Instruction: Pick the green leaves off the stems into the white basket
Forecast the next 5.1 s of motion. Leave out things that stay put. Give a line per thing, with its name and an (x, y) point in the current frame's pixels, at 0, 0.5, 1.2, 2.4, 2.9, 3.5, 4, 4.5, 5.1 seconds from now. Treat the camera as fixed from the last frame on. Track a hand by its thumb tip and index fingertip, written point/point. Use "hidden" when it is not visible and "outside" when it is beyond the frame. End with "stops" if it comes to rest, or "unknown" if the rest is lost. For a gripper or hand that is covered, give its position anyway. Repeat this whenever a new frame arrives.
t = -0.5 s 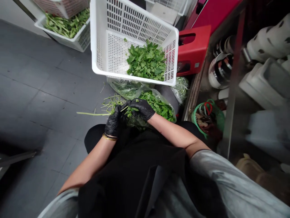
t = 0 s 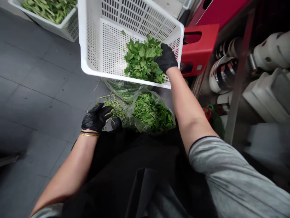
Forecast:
leafy green sprig: hidden hidden hidden hidden (150, 123) (142, 128) (138, 138) (137, 150) (152, 159)
left hand: (102, 105)/(105, 104) (113, 110)/(118, 108) (141, 136)/(141, 131) (123, 119)/(122, 112) (148, 129)/(144, 120) (140, 131)/(141, 128) (119, 140)/(115, 128) (143, 165)/(140, 150) (149, 173)/(140, 158)

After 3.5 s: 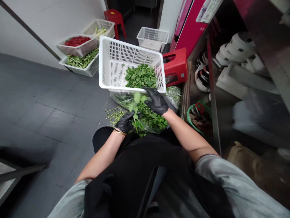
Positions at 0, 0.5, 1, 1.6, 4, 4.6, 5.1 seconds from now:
leafy green sprig: (135, 110) (132, 113) (130, 116) (138, 119) (129, 110) (115, 106) (130, 109)
left hand: (134, 112)/(136, 112) (120, 113)/(118, 109) (134, 122)/(133, 121) (137, 126)/(133, 125) (125, 105)/(126, 106) (115, 109)/(116, 109) (125, 121)/(124, 120)
right hand: (145, 100)/(143, 90) (140, 122)/(143, 121) (156, 99)/(154, 98) (154, 116)/(151, 112) (132, 107)/(136, 109) (134, 85)/(135, 87) (126, 107)/(126, 110)

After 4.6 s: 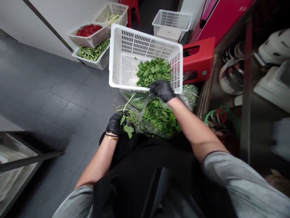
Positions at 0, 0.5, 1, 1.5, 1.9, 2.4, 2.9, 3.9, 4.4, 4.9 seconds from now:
leafy green sprig: (125, 110) (142, 117) (135, 128) (129, 120) (131, 123) (126, 119) (138, 121) (110, 112) hidden hidden
left hand: (124, 113)/(125, 112) (136, 130)/(135, 128) (126, 137)/(126, 135) (124, 132)/(123, 128) (129, 133)/(126, 129) (127, 135)/(129, 130) (133, 138)/(134, 133) (116, 108)/(117, 106) (114, 105)/(116, 103) (143, 122)/(146, 121)
right hand: (148, 87)/(148, 89) (138, 115)/(137, 116) (140, 129)/(141, 126) (144, 126)/(150, 123) (140, 131)/(144, 126) (151, 118)/(152, 118) (162, 97)/(160, 101) (154, 83)/(154, 84) (161, 110)/(161, 109) unknown

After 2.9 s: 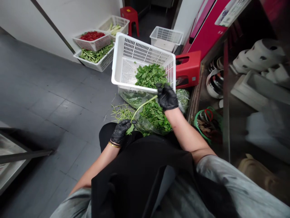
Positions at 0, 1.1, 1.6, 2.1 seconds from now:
leafy green sprig: (137, 111) (111, 105) hidden hidden
left hand: (132, 124)/(133, 121) (117, 102)/(118, 101) (115, 99)/(117, 99) (141, 114)/(143, 114)
right hand: (157, 88)/(156, 92) (151, 82)/(151, 84) (156, 108)/(157, 107) unknown

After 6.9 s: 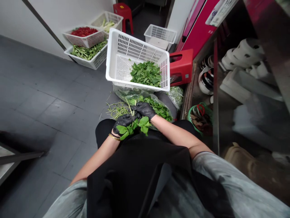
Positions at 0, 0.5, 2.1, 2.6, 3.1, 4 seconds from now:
bunch of leafy green sprigs: (134, 121) (124, 120) (114, 115) (120, 117) (116, 116) (121, 115)
right hand: (130, 107)/(133, 110) (137, 126)/(139, 126) (120, 110)/(123, 111) (120, 113)/(122, 113) (114, 121)/(115, 118) (126, 121)/(129, 120)

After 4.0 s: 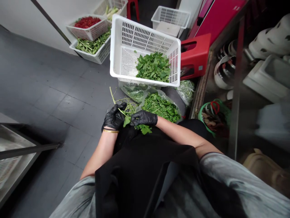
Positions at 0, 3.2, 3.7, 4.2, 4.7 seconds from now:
short leafy green sprig: hidden hidden (153, 107) (131, 107) (131, 109)
left hand: (118, 104)/(119, 108) (128, 102)/(129, 101) (145, 106)/(145, 103) (133, 105)/(132, 111) (129, 104)/(131, 106)
right hand: (131, 123)/(135, 121) (157, 109)/(157, 108) (162, 106)/(160, 105) (131, 103)/(131, 103) (132, 109)/(134, 109)

